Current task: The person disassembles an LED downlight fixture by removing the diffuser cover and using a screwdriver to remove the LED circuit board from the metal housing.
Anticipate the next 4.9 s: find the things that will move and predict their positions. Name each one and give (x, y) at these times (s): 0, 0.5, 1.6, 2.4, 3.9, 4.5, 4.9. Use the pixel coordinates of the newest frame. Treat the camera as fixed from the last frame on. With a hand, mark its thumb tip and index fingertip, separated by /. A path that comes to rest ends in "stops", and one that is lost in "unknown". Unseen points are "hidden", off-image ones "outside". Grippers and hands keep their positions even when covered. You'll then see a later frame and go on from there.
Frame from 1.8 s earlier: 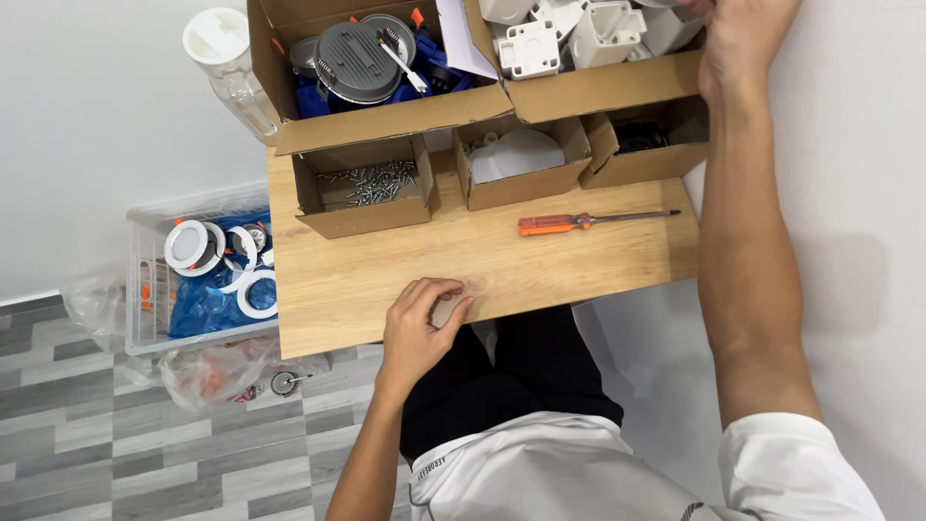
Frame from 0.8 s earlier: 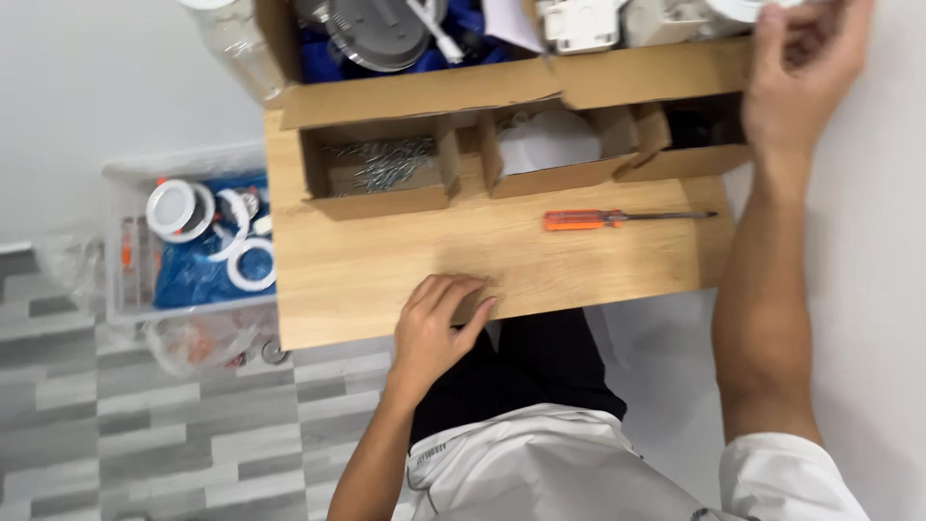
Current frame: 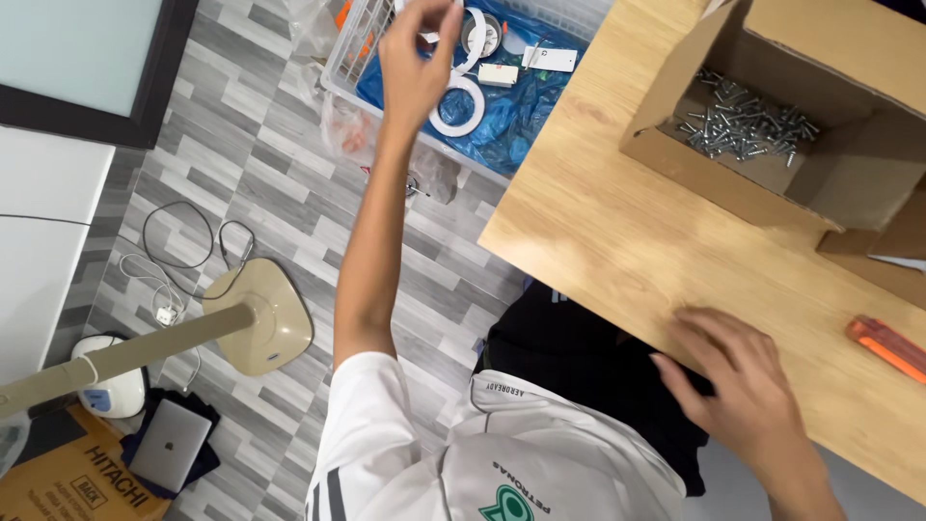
gray ribbed metal housing with orange clips: (435, 11) outside (394, 55) (828, 471) (817, 380) (780, 395) (791, 413)
white plastic trim ring: (431, 1) outside (368, 49) (789, 436) (643, 257) (669, 268) (669, 268)
frosted diffuser disc: (432, 0) outside hidden hidden (652, 257) (673, 270) (673, 270)
left hand: (464, 19)/(464, 20) outside (393, 78)/outside outside/(884, 429) (638, 247)/(648, 206) outside/(826, 381) (791, 477)/(819, 388)
right hand: (660, 364)/(675, 334) (601, 332)/(611, 291) (607, 343)/(617, 303) (787, 504)/(837, 419) outside/(854, 346) (882, 388)/(793, 356) (893, 410)/(897, 390)

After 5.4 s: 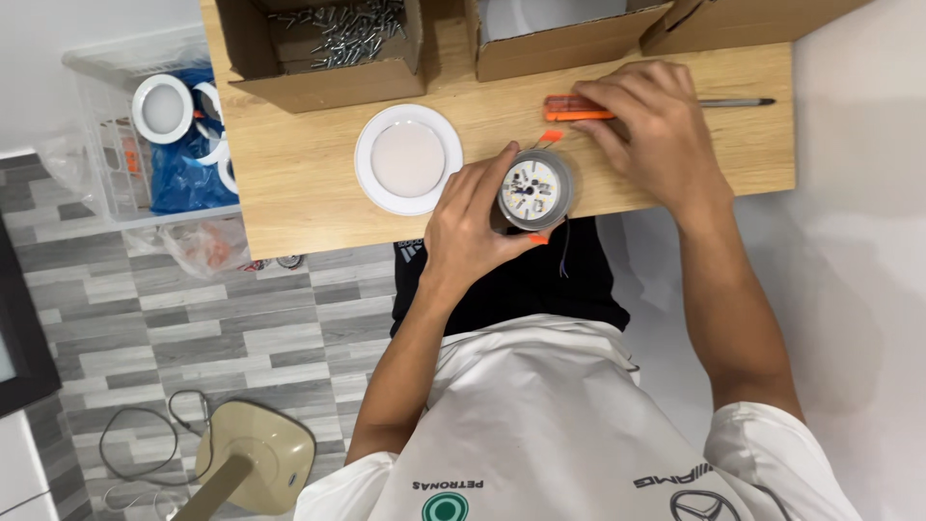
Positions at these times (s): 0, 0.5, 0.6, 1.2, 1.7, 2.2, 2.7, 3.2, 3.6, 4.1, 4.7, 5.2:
orange-handled screwdriver: (651, 106) (751, 131) (733, 144) (703, 131) (671, 136) (641, 142) (647, 167) (674, 165) (654, 160) (635, 193) (626, 186) (622, 171)
left hand: (563, 229)/(514, 156) (562, 239)/(516, 162) (561, 240)/(516, 161) (560, 238)/(513, 161) (556, 239)/(512, 160) (556, 242)/(514, 160) (554, 239)/(514, 160) (555, 239)/(513, 160) (553, 240)/(512, 160) (550, 225)/(512, 157) (548, 224)/(515, 158) (539, 231)/(515, 158)
right hand: (576, 129)/(584, 94) (836, 117)/(786, 113) (826, 145)/(785, 127) (733, 129)/(753, 106) (670, 160)/(779, 66) (653, 147)/(718, 82) (640, 175)/(697, 155) (677, 180)/(766, 108) (664, 187)/(748, 96) (642, 217)/(659, 174) (635, 199)/(657, 191) (606, 212)/(675, 152)

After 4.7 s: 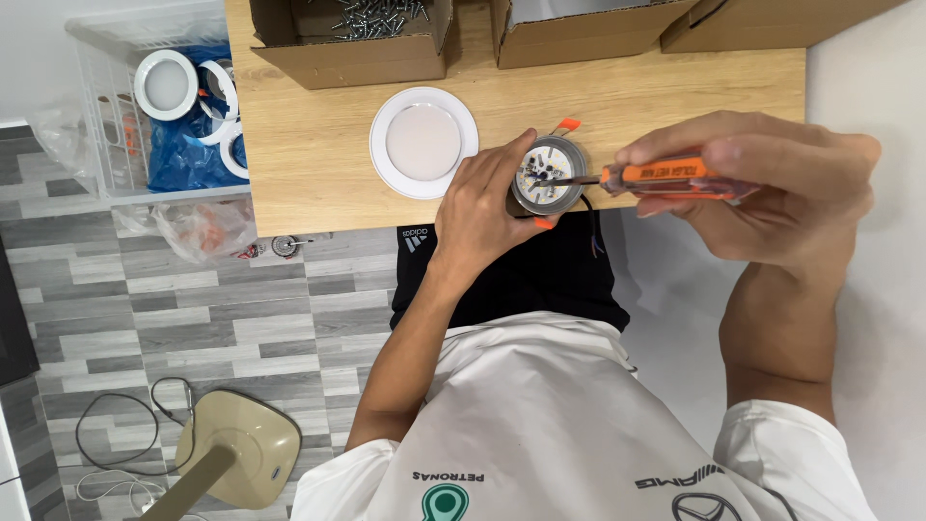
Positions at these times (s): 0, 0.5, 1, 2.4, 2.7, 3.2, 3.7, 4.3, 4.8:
orange-handled screwdriver: (647, 177) (648, 163) (843, 186) (610, 257) (614, 249) (618, 253) (611, 273) (581, 276) (574, 284)
gray ribbed metal housing with orange clips: (550, 177) (548, 177) (545, 184) (520, 251) (518, 240) (521, 244) (523, 264) (517, 250) (508, 256)
left hand: (563, 213)/(536, 144) (554, 220)/(537, 144) (541, 231)/(541, 146) (529, 290)/(478, 255) (529, 269)/(466, 274) (531, 284)/(466, 281) (531, 315)/(535, 292) (482, 259)/(478, 234) (463, 273)/(479, 259)
right hand: (667, 180)/(695, 169) (637, 193)/(714, 131) (908, 140)/(842, 122) (563, 271)/(597, 228) (563, 258)/(600, 230) (561, 263)/(595, 239) (552, 284)/(577, 248) (530, 282)/(555, 269) (525, 289)/(548, 279)

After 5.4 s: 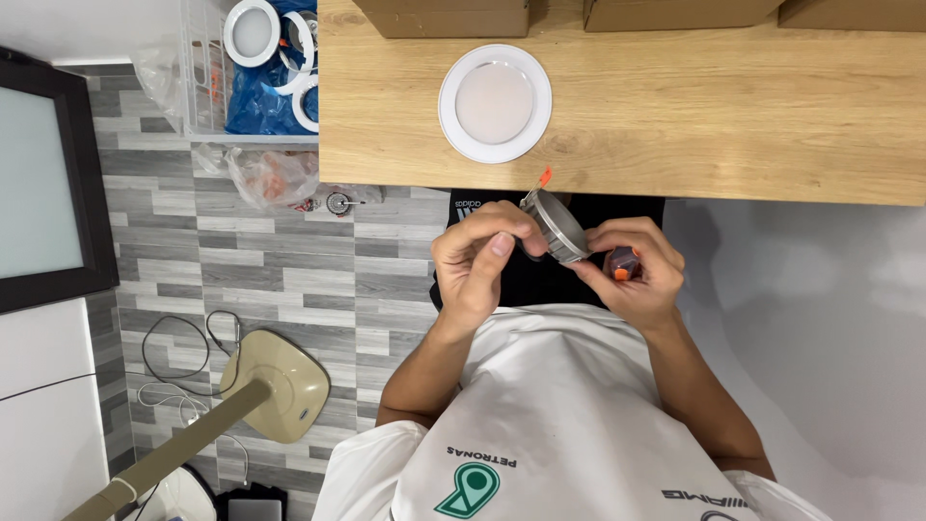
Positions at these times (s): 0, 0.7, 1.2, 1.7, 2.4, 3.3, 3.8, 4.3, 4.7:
orange-handled screwdriver: (622, 263) (635, 276) (650, 255) (632, 261) (689, 275) (824, 113) (769, 81) stops
gray ribbed metal housing with orange clips: (556, 226) (575, 223) (583, 218) (585, 216) outside outside stops
white plastic trim ring: (495, 103) (495, 103) (495, 103) (495, 103) (495, 103) (495, 103) (500, 104) (511, 130) (575, 147)
frosted diffuser disc: (495, 103) (495, 103) (495, 103) (495, 103) (495, 103) (495, 103) (504, 103) (515, 129) (540, 150)
left hand: (510, 243)/(534, 238) (491, 277)/(517, 194) (505, 356)/(559, 214) (593, 314)/(571, 193) outside unknown
right hand: (573, 261)/(596, 252) (613, 243)/(611, 254) (596, 248)/(622, 243) (590, 254)/(610, 241) (698, 214)/(697, 205) (688, 96)/(693, 74) (647, 113)/(648, 80) (565, 196)/(584, 123) (573, 206)/(569, 179)

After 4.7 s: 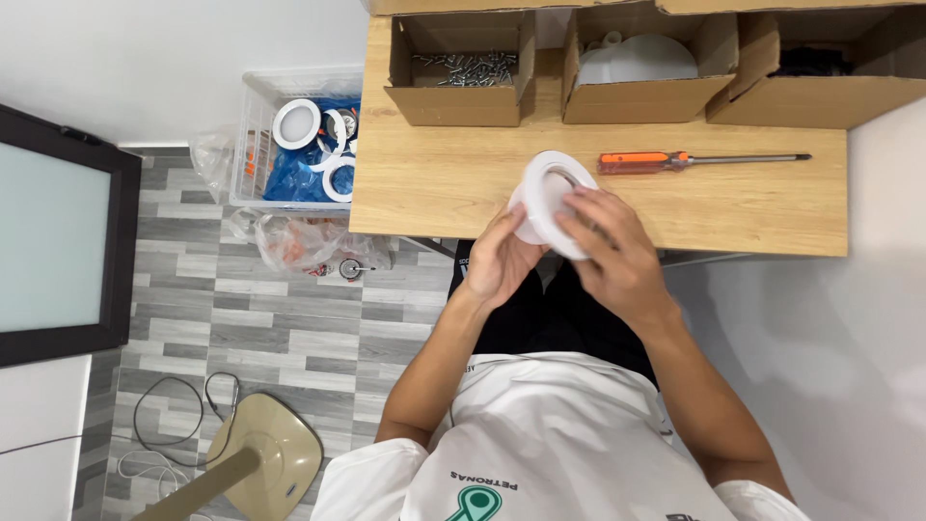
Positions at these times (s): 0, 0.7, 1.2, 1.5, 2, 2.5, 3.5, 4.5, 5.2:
white plastic trim ring: (561, 204) (680, 221) (686, 237) (680, 238) (656, 225) (637, 204) (659, 99) outside outside
frosted diffuser disc: (535, 211) (623, 112) (648, 53) (660, 55) stops
left hand: (524, 217)/(548, 189) (601, 126)/(629, 96) (644, 81)/(630, 61) (639, 173)/(633, 149) (602, 217)/(626, 192) (566, 202)/(591, 185) (548, 184)/(561, 167) (556, 187)/(570, 158) (487, 217)/(483, 182)
right hand: (561, 246)/(556, 223) (692, 263)/(685, 234) (697, 284)/(693, 249) (670, 283)/(675, 259) (626, 258)/(623, 257) (630, 247)/(630, 256) (703, 141)/(690, 153) outside (591, 25)/(559, 37)

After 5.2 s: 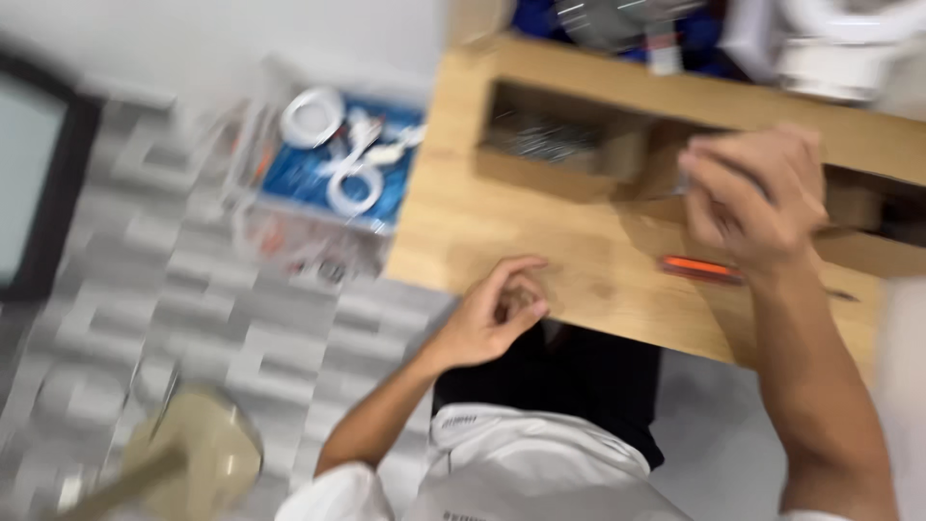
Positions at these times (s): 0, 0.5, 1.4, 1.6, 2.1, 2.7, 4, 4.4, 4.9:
dark-backed downlight with white rim: (313, 117) (313, 117) (313, 108) (307, 98) (217, 82) (179, 303) (612, 404) (633, 370) (664, 377)
left hand: (544, 312)/(545, 272) (328, 156)/(335, 155) (320, 130)/(322, 116) (301, 104)/(300, 101) (187, 80)/(194, 83) (116, 330)/(119, 340) (668, 503)/(657, 406) (689, 469)/(681, 362) (718, 480)/(749, 384)
right hand: (718, 170)/(683, 173) (460, 311)/(451, 281) (449, 281)/(449, 258) (453, 288)/(453, 262) (462, 300)/(454, 275) (478, 314)/(507, 312) (642, 442)/(619, 348) (688, 408)/(653, 331) (718, 414)/(690, 339)

